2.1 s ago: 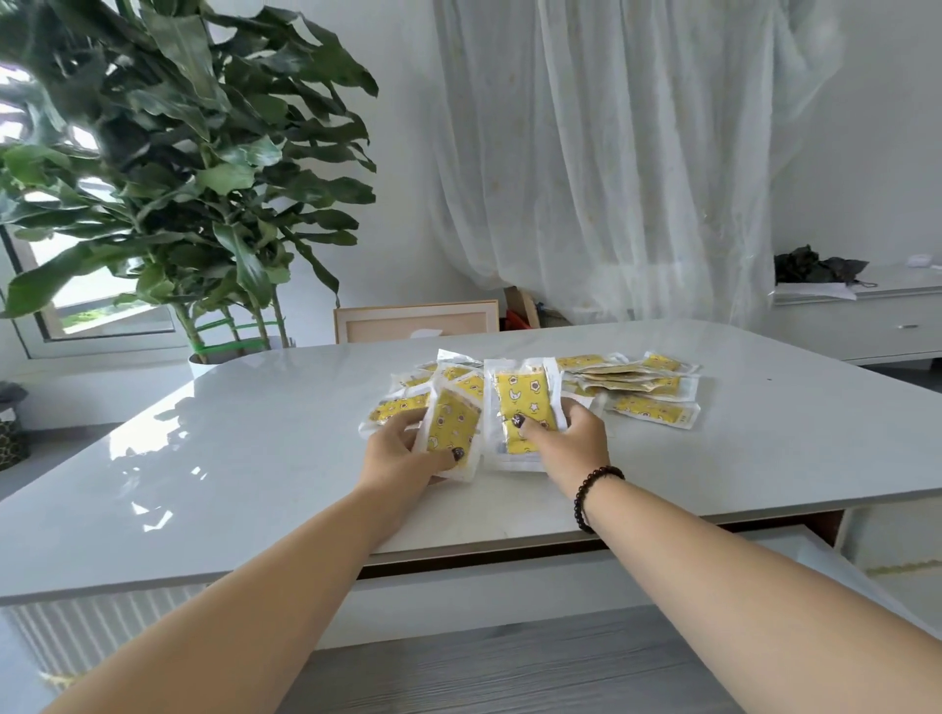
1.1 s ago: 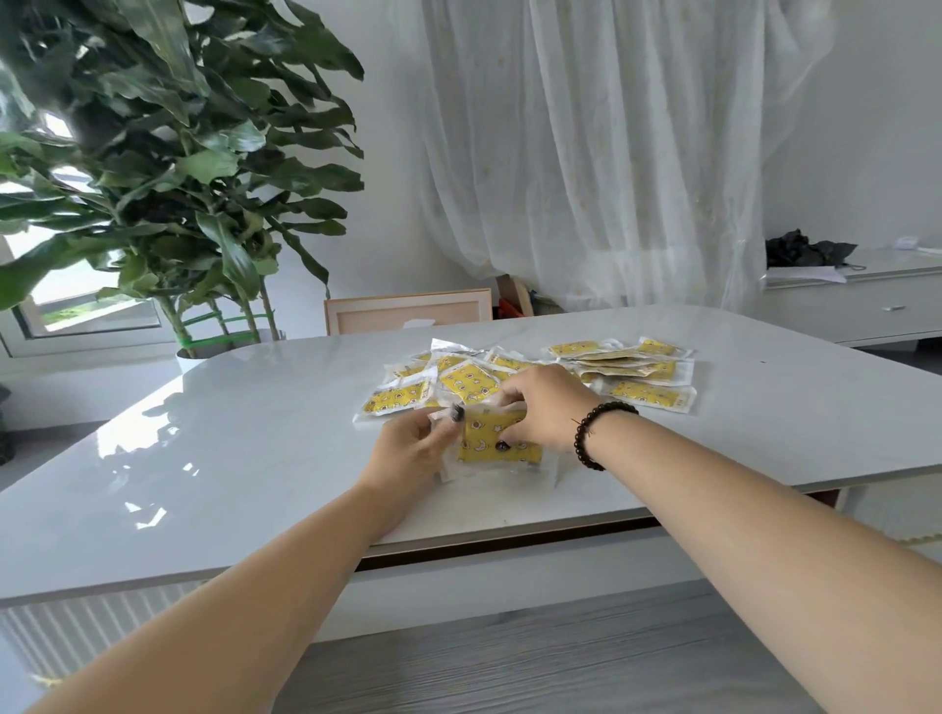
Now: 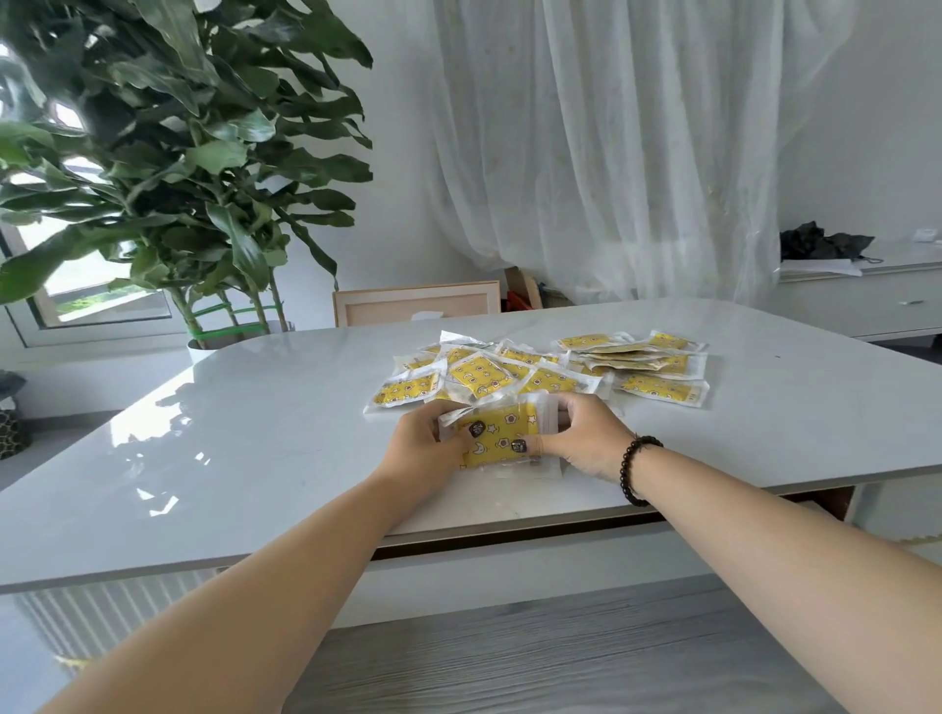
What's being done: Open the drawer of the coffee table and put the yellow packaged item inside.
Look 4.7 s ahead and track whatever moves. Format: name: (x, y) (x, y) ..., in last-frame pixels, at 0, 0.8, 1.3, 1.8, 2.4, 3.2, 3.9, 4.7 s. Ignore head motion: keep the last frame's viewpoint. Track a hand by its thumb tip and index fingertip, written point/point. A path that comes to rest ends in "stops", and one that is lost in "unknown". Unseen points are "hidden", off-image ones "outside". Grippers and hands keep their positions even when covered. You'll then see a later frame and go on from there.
stack of yellow packets: (499, 434) (341, 578) (335, 698) (312, 695) (330, 668) stops
stack of yellow packets: hidden (542, 395) (542, 395) (542, 395) (542, 395) (546, 386) (552, 397) (522, 386)
left hand: (470, 432)/(479, 414) (301, 625)/(302, 613) (232, 653)/(245, 632) (241, 647)/(263, 631) (300, 543)/(325, 534) (455, 415)/(419, 404) (451, 411)/(437, 404) (461, 423)/(462, 417)
right hand: (511, 443)/(515, 417) (368, 579)/(374, 544) (356, 654)/(356, 647) (341, 669)/(344, 664) (416, 583)/(431, 586) (531, 382)/(591, 373) (549, 403)/(576, 399) (536, 391)/(546, 361)

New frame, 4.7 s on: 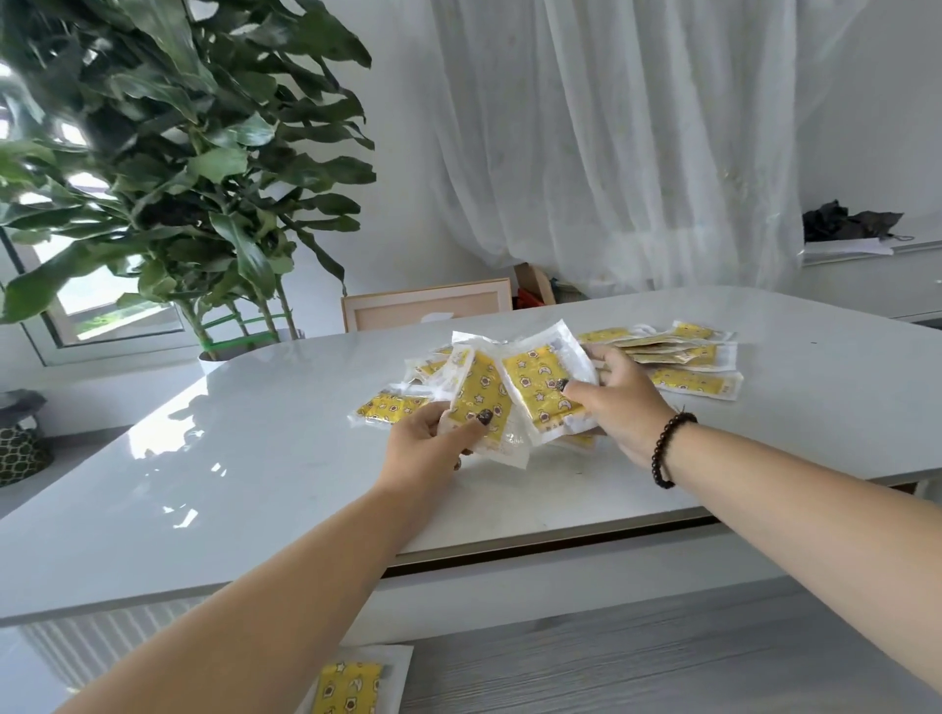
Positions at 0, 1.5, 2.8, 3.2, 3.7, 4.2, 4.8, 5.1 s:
stack of yellow packets: (542, 386) (512, 406) (633, 393) (632, 393) (632, 396) (623, 400) (584, 698) (608, 697)
stack of yellow packets: hidden hidden (532, 463) (474, 418) (458, 413) (462, 411) (417, 504) (422, 547)
left hand: (478, 428)/(479, 422) (495, 435)/(485, 397) (526, 469)/(485, 452) (461, 402)/(447, 406) (423, 391)/(431, 404) (421, 368)/(430, 383) (376, 491)/(400, 519) (350, 588)/(401, 621)
right hand: (558, 391)/(566, 358) (506, 396)/(524, 383) (616, 377)/(632, 372) (615, 381)/(626, 370) (616, 379)/(629, 367) (594, 379)/(612, 372) (522, 594)/(522, 516) (560, 582)/(575, 523)

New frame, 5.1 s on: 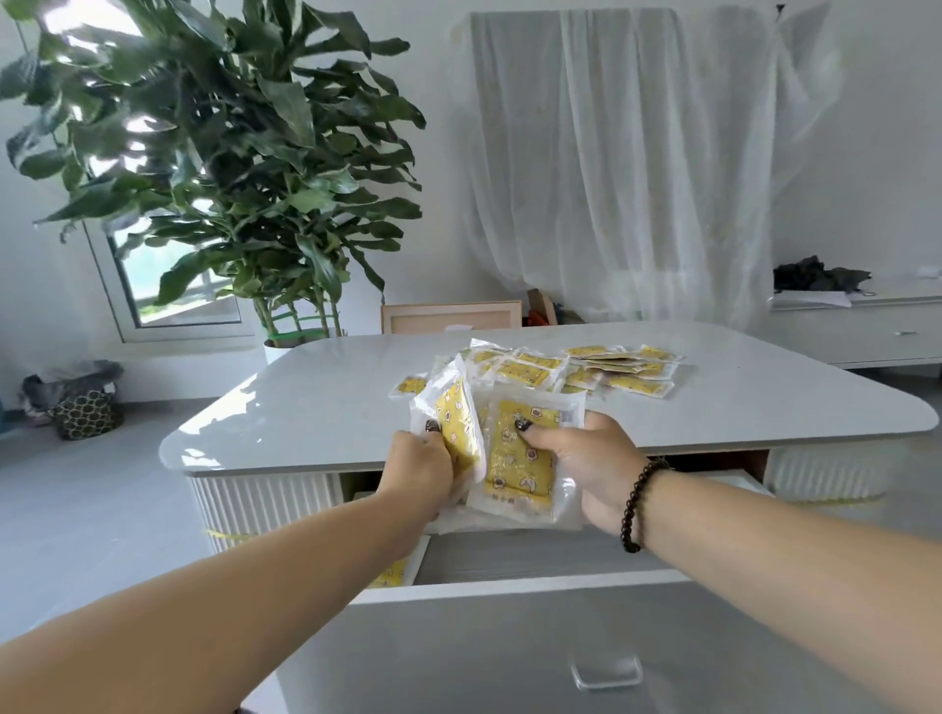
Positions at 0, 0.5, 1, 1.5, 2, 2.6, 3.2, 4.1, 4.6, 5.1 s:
stack of yellow packets: (523, 455) (524, 452) (471, 540) (438, 555) (442, 565) (442, 565) (460, 565) (444, 574) (429, 571) (429, 571)
stack of yellow packets: (455, 425) (428, 448) (383, 470) (378, 479) (386, 500) (479, 498) (522, 557) (505, 568) stops
left hand: (422, 438)/(442, 458) (432, 426)/(421, 455) (386, 446)/(374, 473) (373, 460)/(370, 476) (386, 476)/(381, 491) (471, 472)/(467, 492) (475, 605)/(469, 546) (451, 598)/(459, 544) (463, 498)/(468, 480) (447, 417)/(448, 414)
right hand: (513, 431)/(526, 420) (512, 430)/(532, 421) (475, 505)/(484, 509) (434, 542)/(448, 535) (443, 488)/(460, 511) (484, 508)/(477, 500) (524, 561)/(530, 556) (509, 556)/(522, 543) (528, 523)/(533, 532) (539, 409)/(531, 406)

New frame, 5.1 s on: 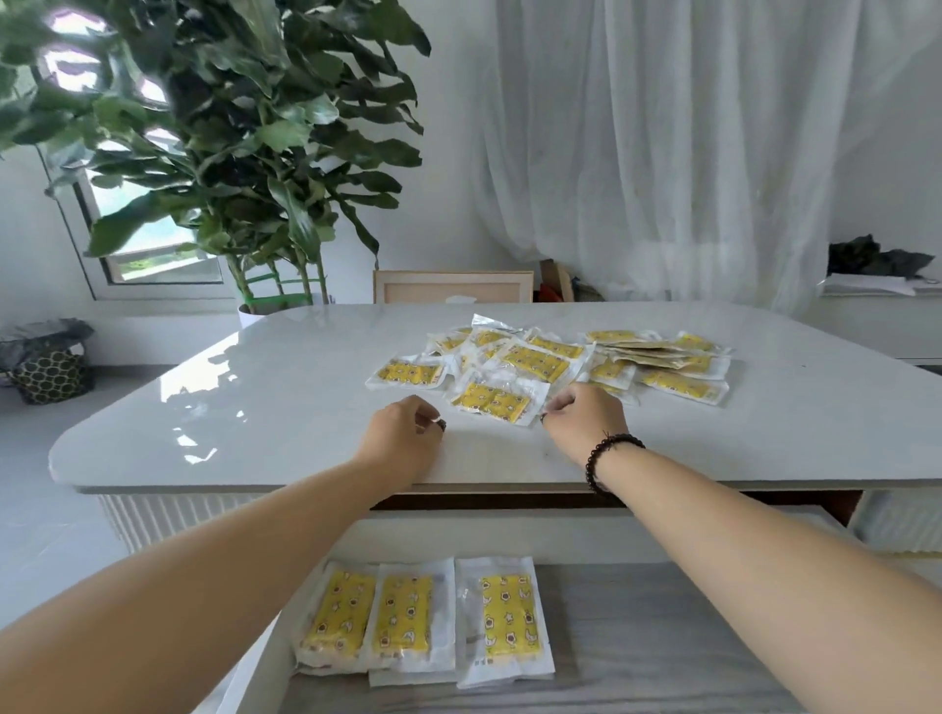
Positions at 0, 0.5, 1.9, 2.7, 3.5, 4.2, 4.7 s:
stack of yellow packets: (495, 400) (507, 408) (451, 378) (473, 378) (461, 367) stops
stack of yellow packets: hidden hidden hidden (547, 351) (547, 351) (550, 354) (595, 347)
left hand: (435, 421)/(436, 416) (509, 396)/(468, 381) (453, 376)/(430, 362) (475, 372)/(461, 358) (463, 375)/(449, 354) (473, 378)/(464, 356) (473, 377)/(461, 354)
right hand: (558, 415)/(547, 411) (541, 374)/(551, 349) (539, 375)/(550, 348) (499, 381)/(505, 370) (526, 401)/(551, 378) (549, 377)/(562, 370) (586, 355)/(596, 375)

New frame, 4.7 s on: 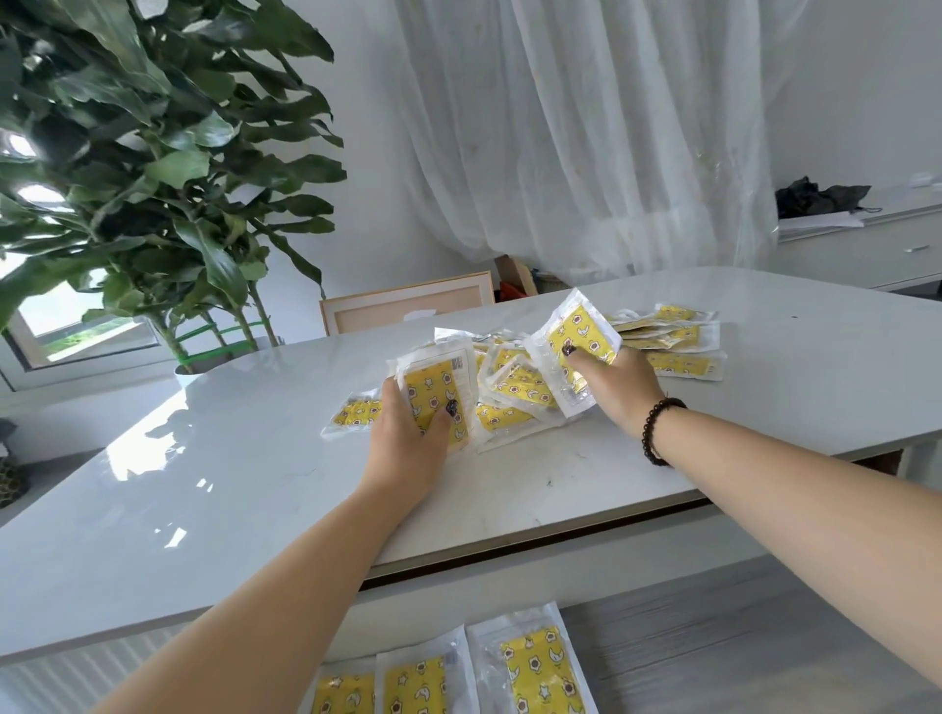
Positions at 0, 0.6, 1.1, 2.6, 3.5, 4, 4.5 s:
stack of yellow packets: (434, 400) (435, 400) (434, 396) (446, 390) (526, 617) (548, 687) (622, 605)
stack of yellow packets: (580, 343) (542, 380) (553, 372) (538, 452) (638, 658) (642, 663) (658, 711)
left hand: (443, 404)/(424, 380) (443, 405)/(425, 383) (440, 400)/(423, 378) (454, 410)/(431, 393) (539, 615)/(528, 547) (547, 669)/(544, 618) (634, 585)/(607, 578)
right hand: (568, 352)/(586, 373) (531, 406)/(549, 363) (536, 369)/(563, 361) (529, 448)/(533, 411) (624, 640)/(647, 627) (599, 632)/(655, 652) (639, 604)/(633, 596)

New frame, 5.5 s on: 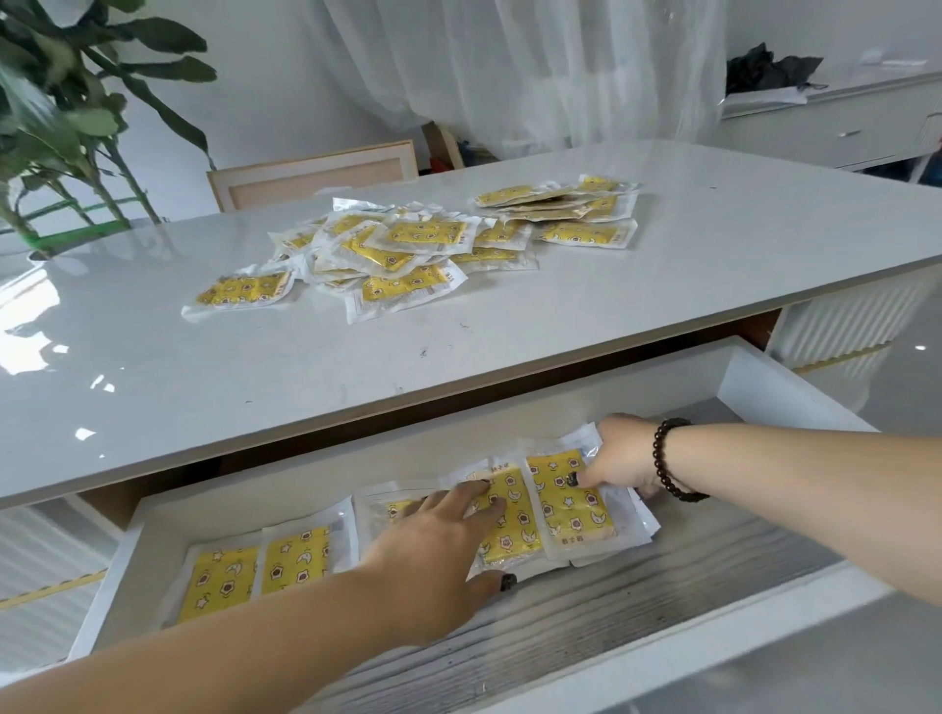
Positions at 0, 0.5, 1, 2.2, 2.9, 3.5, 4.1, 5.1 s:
yellow packet: (425, 234) (425, 234) (425, 234) (416, 259) (405, 289) (409, 318) (422, 311) (158, 263)
yellow packet: (403, 286) (403, 286) (403, 286) (418, 334) (397, 368) (322, 408) (258, 467) (143, 344)
yellow packet: (241, 290) (241, 290) (241, 290) (209, 309) (86, 365) stops
left hand: (510, 562)/(512, 481) (519, 537)/(519, 465) (420, 350)/(449, 334) (405, 302)/(361, 283) (419, 412)/(377, 296) (192, 411)/(242, 410) (204, 372)/(193, 436) outside
right hand: (566, 483)/(588, 473) (566, 468)/(598, 446) (525, 386)/(516, 394) (443, 293)/(463, 264) (499, 337)/(436, 299) (466, 323)/(494, 339) (450, 347)/(481, 305) (178, 283)/(187, 287)

